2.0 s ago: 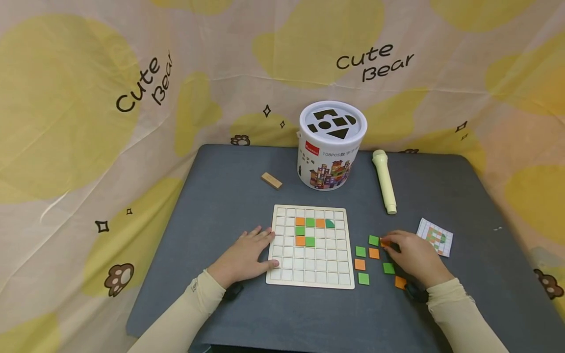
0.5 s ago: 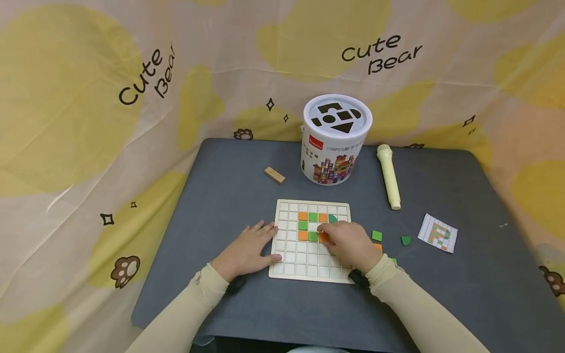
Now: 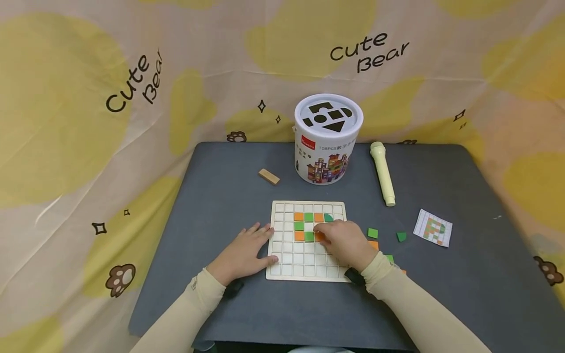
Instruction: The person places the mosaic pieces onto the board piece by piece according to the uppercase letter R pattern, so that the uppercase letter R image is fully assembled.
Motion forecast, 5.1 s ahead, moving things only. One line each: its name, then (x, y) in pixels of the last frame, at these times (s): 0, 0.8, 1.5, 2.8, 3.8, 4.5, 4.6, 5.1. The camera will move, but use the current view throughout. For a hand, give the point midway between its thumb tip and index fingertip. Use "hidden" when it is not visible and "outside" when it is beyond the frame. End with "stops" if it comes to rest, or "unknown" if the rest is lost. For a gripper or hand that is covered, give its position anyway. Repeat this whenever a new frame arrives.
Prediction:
dark green quarter-circle tile: (402, 236) (401, 236) (401, 236) (335, 237) (329, 236) stops
green square tile: (373, 233) (373, 233) (373, 233) hidden hidden (370, 232) (366, 230) (335, 226)
right hand: (313, 238) (371, 225) (401, 240) (329, 241) (352, 237) (367, 232) (363, 231) (332, 227)

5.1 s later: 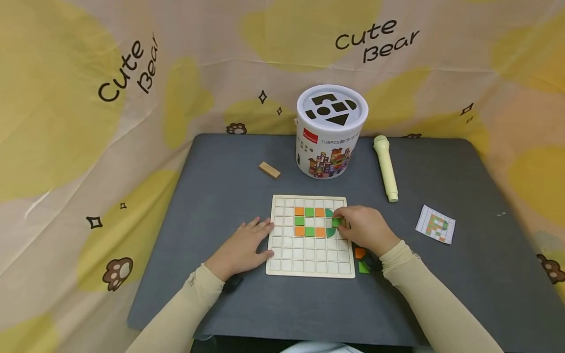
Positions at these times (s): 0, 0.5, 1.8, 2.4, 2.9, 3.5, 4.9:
green square tile: hidden hidden (360, 238) (322, 235) (298, 243) stops
orange square tile: (373, 243) (373, 243) (373, 243) (373, 243) (373, 243) (373, 243) (336, 243)
right hand: (333, 224) (327, 225) (360, 241) (321, 240) (296, 246) (299, 246) (333, 249)

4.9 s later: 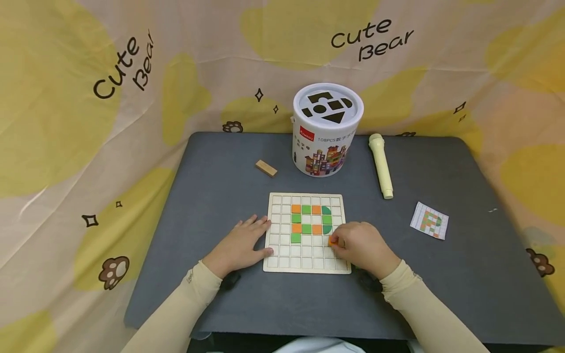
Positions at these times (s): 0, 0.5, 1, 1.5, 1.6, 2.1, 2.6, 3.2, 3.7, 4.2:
orange square tile: (333, 240) (310, 241) stops
orange square tile: (356, 249) (356, 249) (356, 249) (356, 249) (356, 249) (356, 249) (356, 249) (355, 247) (304, 254) (295, 251)
right hand: (329, 246) (306, 246) (304, 246) (345, 240) (357, 241) (382, 253) (381, 252) (352, 249) (302, 257) (290, 256)

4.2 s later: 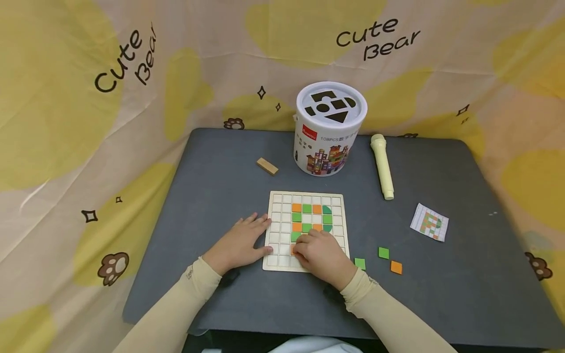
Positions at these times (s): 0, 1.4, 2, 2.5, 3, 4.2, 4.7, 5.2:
green square tile: (383, 253) (384, 254) (359, 252) (295, 262) stops
green square tile: (359, 264) (359, 264) (359, 264) (359, 264) (359, 264) (359, 264) (360, 261) (332, 252)
right hand: (290, 255) (381, 256) (355, 258) (293, 268) (291, 269) (378, 260) (354, 262) (326, 256)

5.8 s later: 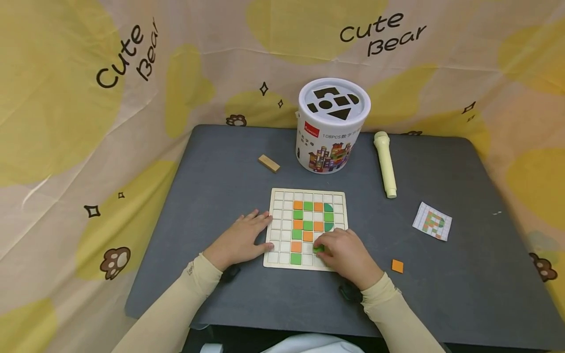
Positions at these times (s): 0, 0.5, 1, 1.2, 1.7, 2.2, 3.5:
orange square tile: (397, 266) (397, 266) (397, 266) (397, 265) (398, 266) (397, 266) (329, 260)
right hand: (312, 254) (325, 252) (372, 260) (380, 266) (384, 267) (390, 267) (325, 261)

